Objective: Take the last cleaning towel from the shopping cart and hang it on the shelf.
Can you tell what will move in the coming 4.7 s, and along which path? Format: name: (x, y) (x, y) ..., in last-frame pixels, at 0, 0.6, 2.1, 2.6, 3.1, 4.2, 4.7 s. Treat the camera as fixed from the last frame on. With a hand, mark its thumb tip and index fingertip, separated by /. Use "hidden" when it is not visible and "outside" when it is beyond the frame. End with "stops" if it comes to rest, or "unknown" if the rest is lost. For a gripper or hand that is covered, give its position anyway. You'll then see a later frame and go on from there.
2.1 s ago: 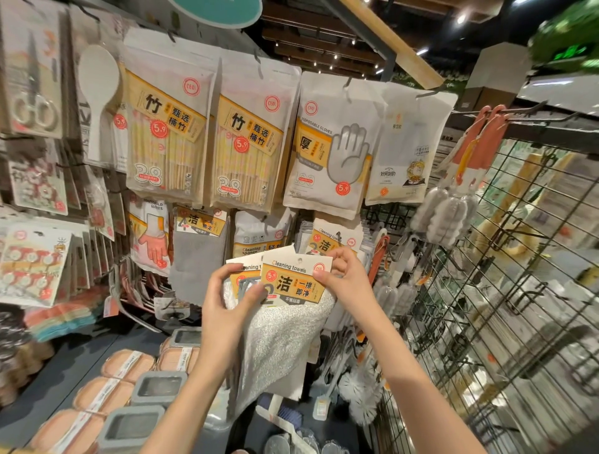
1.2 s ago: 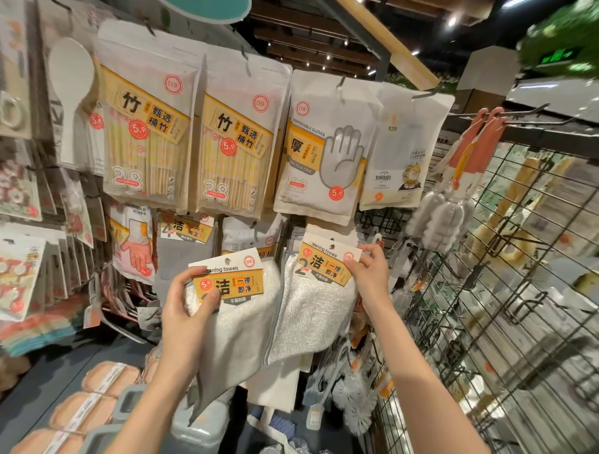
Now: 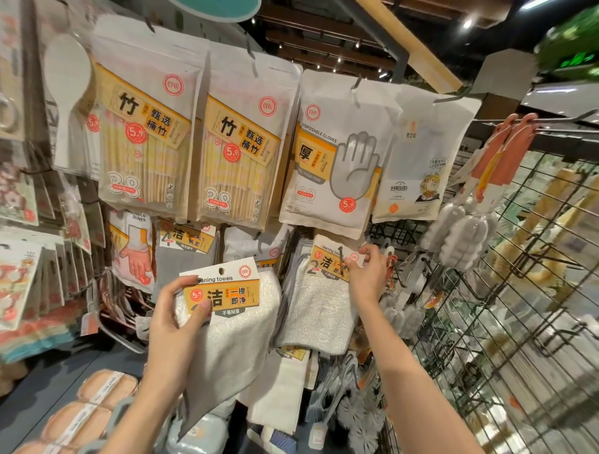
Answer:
white cleaning towel pack with grey edging: (323, 296) (326, 296) (340, 244) (340, 244) hidden hidden hidden
white cleaning towel pack with grey edging: (229, 332) (236, 328) (325, 319) (325, 312) (325, 300) (327, 300) (328, 293)
left hand: (208, 301)/(200, 279) (215, 296)/(207, 272) (315, 282)/(319, 259) (315, 273)/(321, 249) (313, 276)/(322, 244) (322, 279)/(324, 239) (323, 272)/(324, 235)
right hand: (346, 257)/(356, 250) (346, 263)/(357, 253) (357, 288)/(371, 261) (355, 278)/(368, 257) (357, 272)/(367, 253) (348, 280)/(366, 242) (347, 275)/(363, 238)

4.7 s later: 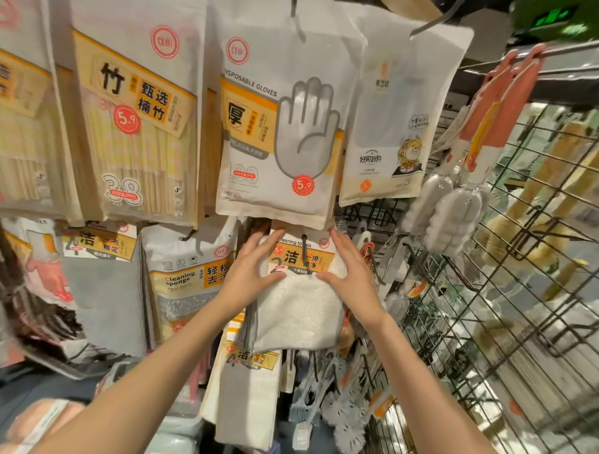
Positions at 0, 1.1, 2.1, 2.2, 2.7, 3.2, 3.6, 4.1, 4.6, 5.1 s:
white cleaning towel pack with grey edging: (298, 292) (297, 278) (299, 272) (299, 271) (300, 259) stops
white cloth packs with orange-topped labels: (248, 389) (248, 389) (248, 389) (248, 389) (248, 389) (249, 388) (247, 385) (248, 378) (248, 372) (249, 371)
left hand: (285, 271)/(283, 225) (286, 253)/(279, 233) (272, 287)/(277, 240) (269, 300)/(270, 257) (238, 383)/(234, 342) (245, 381)/(232, 332) (247, 375)/(233, 327) (251, 367)/(239, 321) (251, 359)/(248, 317) (256, 355)/(249, 316)
right hand: (316, 272)/(332, 226) (316, 254)/(334, 218) (319, 290)/(334, 244) (316, 302)/(331, 259) (274, 397)/(289, 351) (268, 378)/(281, 333) (265, 366)/(282, 328) (262, 367)/(278, 329) (268, 361)/(271, 332) (267, 357)/(275, 330)

